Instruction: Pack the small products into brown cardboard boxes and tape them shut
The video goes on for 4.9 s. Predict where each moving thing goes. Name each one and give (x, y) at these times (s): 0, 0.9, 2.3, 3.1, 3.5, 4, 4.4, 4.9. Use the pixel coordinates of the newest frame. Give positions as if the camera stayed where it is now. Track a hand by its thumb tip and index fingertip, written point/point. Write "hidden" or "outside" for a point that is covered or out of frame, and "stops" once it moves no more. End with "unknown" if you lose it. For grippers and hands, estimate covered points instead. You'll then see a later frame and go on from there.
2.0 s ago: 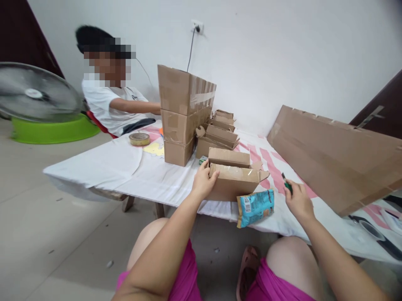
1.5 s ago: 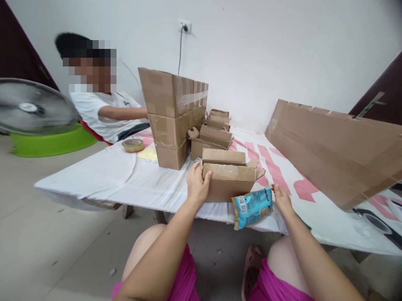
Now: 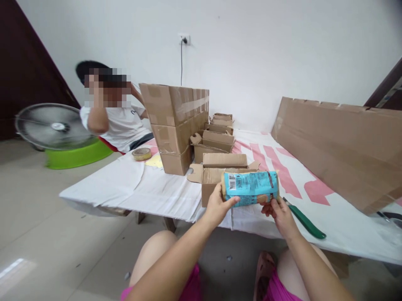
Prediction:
blue snack packet: (250, 187) (240, 171) (254, 202) (232, 211) (229, 203) (215, 192) (216, 192) (209, 191)
small cardboard box with open flaps: (223, 177) (223, 177) (236, 176) (219, 183) (220, 178) (210, 169) (210, 171) (207, 168)
left hand: (239, 198)/(231, 184) (229, 190)/(221, 180) (221, 203)/(209, 172) (199, 207)/(196, 186) (198, 199)/(194, 184) (189, 186)/(182, 175) (215, 198)/(211, 198) (201, 189)/(200, 189)
right hand: (271, 199)/(267, 200) (276, 205)/(261, 196) (263, 207)/(263, 200) (241, 218)/(240, 206) (238, 210)/(243, 199) (225, 196)/(231, 189) (226, 197)/(233, 193) (224, 201)/(227, 195)

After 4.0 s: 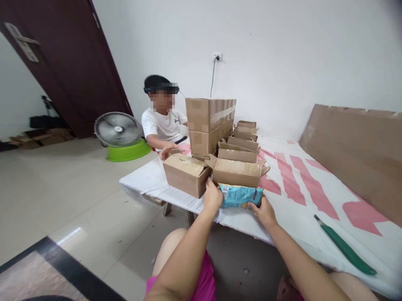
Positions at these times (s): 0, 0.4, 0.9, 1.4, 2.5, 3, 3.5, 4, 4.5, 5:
green utility knife: (344, 247) (344, 247) (344, 247) (344, 247) (344, 247) (364, 262) (359, 226) (286, 200) (297, 201) (312, 205)
blue snack packet: (240, 196) (241, 196) (234, 194) (232, 193) (228, 191) stops
small taped cardboard box: (186, 174) (186, 174) (186, 174) (183, 172) (296, 217) (296, 217) (292, 219) (289, 220) stops
left hand: (216, 187)/(210, 176) (240, 202)/(236, 202) (227, 192)/(226, 191) (194, 176)/(189, 169) (271, 211)/(272, 197) (270, 208)/(262, 197) (268, 201)/(267, 195) stops
right hand: (249, 202)/(255, 196) (250, 203)/(257, 200) (248, 207)/(251, 201) (248, 207)/(251, 203) unknown

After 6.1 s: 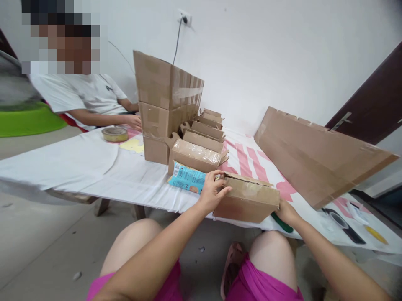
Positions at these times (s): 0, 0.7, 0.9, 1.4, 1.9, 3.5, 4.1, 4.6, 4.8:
green utility knife: (282, 222) (281, 226) (281, 226) (281, 226) (281, 226) hidden (265, 214) stops
left hand: (230, 187)/(226, 190) (227, 189)/(225, 175) (225, 188)/(225, 182) (228, 187)/(228, 187) (228, 185)/(229, 186) (232, 186)/(233, 181) (232, 187)/(233, 183) stops
right hand: (272, 205)/(268, 202) (257, 192)/(257, 179) (257, 192)/(255, 181) (258, 195)/(256, 186) (254, 191)/(253, 187) unknown

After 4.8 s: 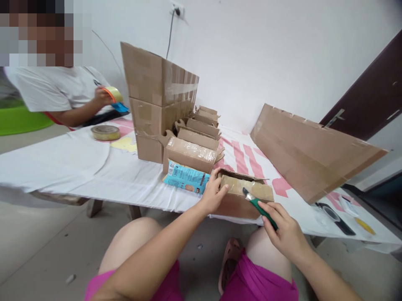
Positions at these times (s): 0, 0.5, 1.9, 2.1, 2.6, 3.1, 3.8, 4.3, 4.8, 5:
green utility knife: (261, 209) (260, 206) (255, 200) (257, 204) (254, 199) (256, 195) (260, 183) (255, 175) (252, 171) (254, 169)
right hand: (266, 218)/(259, 203) (262, 214)/(257, 200) (260, 210)/(258, 198) (259, 211)/(258, 198) (255, 208)/(255, 195) (260, 199)/(256, 193) (251, 193)/(262, 175) (253, 181)/(257, 168) (253, 178)/(254, 167) (254, 175)/(256, 164)

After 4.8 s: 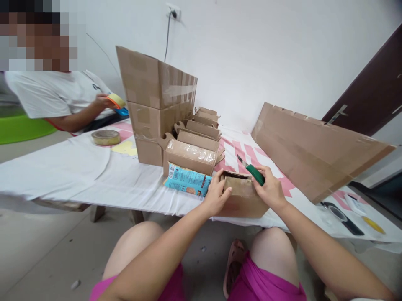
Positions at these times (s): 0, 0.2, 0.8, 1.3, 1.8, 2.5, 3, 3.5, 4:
green utility knife: (254, 172) (256, 170) (313, 195) (302, 219) (299, 226) (280, 215) (288, 222) hidden hidden
small taped cardboard box: (242, 196) (243, 196) (248, 197) (247, 198) (247, 197) (249, 197) (252, 198) (251, 203) (252, 214)
left hand: (231, 188)/(231, 180) (231, 189)/(232, 181) (231, 188)/(232, 180) (231, 187)/(233, 180) (232, 188)/(233, 180) (231, 191)/(233, 183) (233, 195)/(234, 200) (232, 192)/(235, 188) (233, 193)/(235, 195)
right hand: (254, 179)/(255, 168) (256, 176)/(257, 164) (304, 196)/(309, 190) (302, 225)/(302, 219) (295, 229)/(298, 225) (277, 205)/(277, 203) (275, 194)/(271, 189) (281, 212)/(274, 204) (275, 244)/(270, 238)

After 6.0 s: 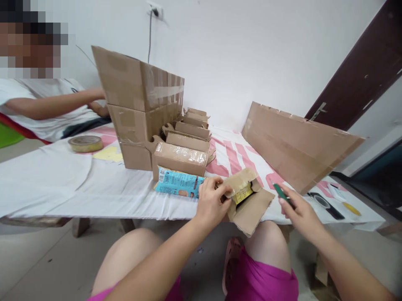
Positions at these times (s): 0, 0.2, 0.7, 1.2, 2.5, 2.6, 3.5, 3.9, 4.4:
green utility knife: (283, 195) (266, 212) (256, 211) (246, 207) (242, 202) (242, 201) (252, 191) (245, 204) (239, 201)
small taped cardboard box: (244, 199) (232, 194) (231, 194) (230, 193) (225, 190) stops
right hand: (281, 199)/(277, 183) (265, 217)/(256, 198) (256, 216)/(247, 198) (250, 215)/(243, 196) unknown

